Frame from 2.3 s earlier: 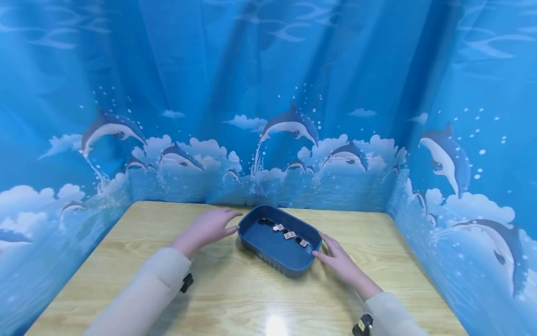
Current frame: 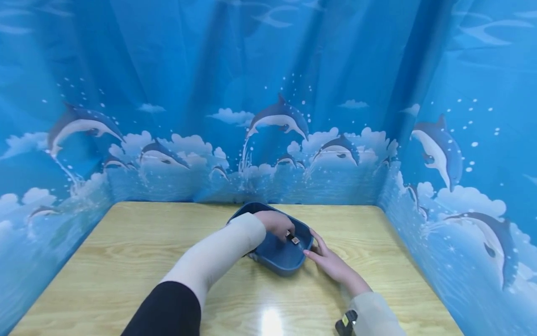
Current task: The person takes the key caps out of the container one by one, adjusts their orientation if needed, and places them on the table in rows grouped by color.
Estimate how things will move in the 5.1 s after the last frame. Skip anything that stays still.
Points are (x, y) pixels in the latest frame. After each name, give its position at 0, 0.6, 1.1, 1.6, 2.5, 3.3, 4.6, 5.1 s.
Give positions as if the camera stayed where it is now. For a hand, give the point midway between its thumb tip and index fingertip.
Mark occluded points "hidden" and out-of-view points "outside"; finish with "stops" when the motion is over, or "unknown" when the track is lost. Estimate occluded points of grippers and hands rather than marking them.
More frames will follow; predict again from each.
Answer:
black key cap: (290, 237) (292, 240) (289, 240) (286, 240) (279, 237) (250, 253) (236, 269) (237, 269)
left hand: (290, 240) (287, 245) (287, 249) (286, 243) (281, 240) (250, 255) (235, 271) (235, 270)

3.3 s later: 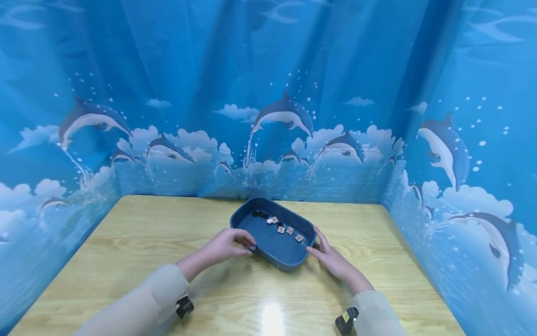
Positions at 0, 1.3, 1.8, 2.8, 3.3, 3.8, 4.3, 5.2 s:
black key cap: (253, 248) (239, 264) stops
left hand: (253, 250) (238, 266) (238, 264) (259, 234) (269, 227) (278, 227) (281, 229) (276, 234)

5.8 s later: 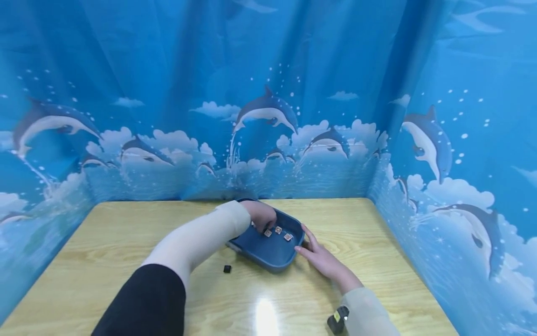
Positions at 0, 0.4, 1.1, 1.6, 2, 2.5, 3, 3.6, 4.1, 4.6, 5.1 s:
black key cap: hidden hidden (254, 219) (242, 227) (228, 239) (218, 260) (217, 268) stops
left hand: (262, 232) (256, 227) (255, 220) (243, 229) (227, 241) (216, 263) (215, 272) stops

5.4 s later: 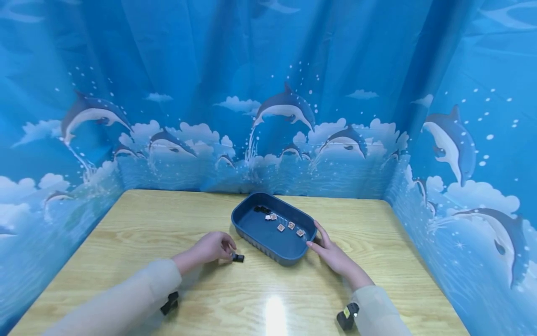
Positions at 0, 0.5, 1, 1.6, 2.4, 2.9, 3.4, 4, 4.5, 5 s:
left hand: (232, 255) (237, 234) (251, 215) (260, 211) (265, 214) (267, 218) (267, 224) (269, 229) (268, 221) (265, 225)

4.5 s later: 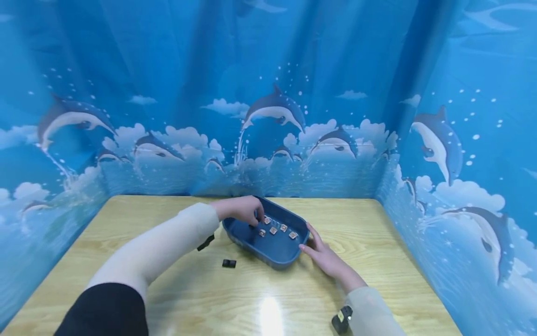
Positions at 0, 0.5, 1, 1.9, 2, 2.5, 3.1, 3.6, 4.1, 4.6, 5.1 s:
black key cap: (257, 218) (253, 223) (240, 229) (219, 253) (218, 253) (217, 258) stops
left hand: (260, 223) (256, 228) (244, 234) (220, 254) (219, 256) (216, 261) (217, 264) (217, 263) (220, 251) (233, 231) (243, 225)

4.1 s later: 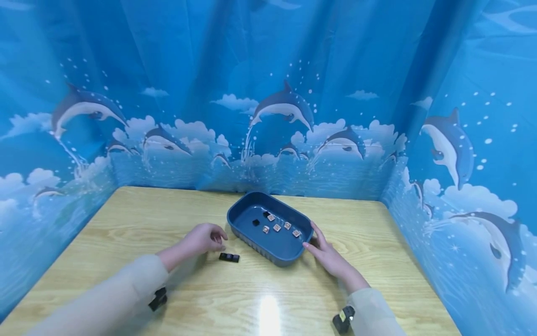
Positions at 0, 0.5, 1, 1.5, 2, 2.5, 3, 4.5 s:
black key cap: (256, 222) (256, 222) (256, 222) (256, 222) (257, 223) (257, 222) (257, 215) (227, 238)
left hand: (225, 245) (238, 227) (248, 221) (254, 222) (258, 228) (256, 229) (260, 221) (229, 238)

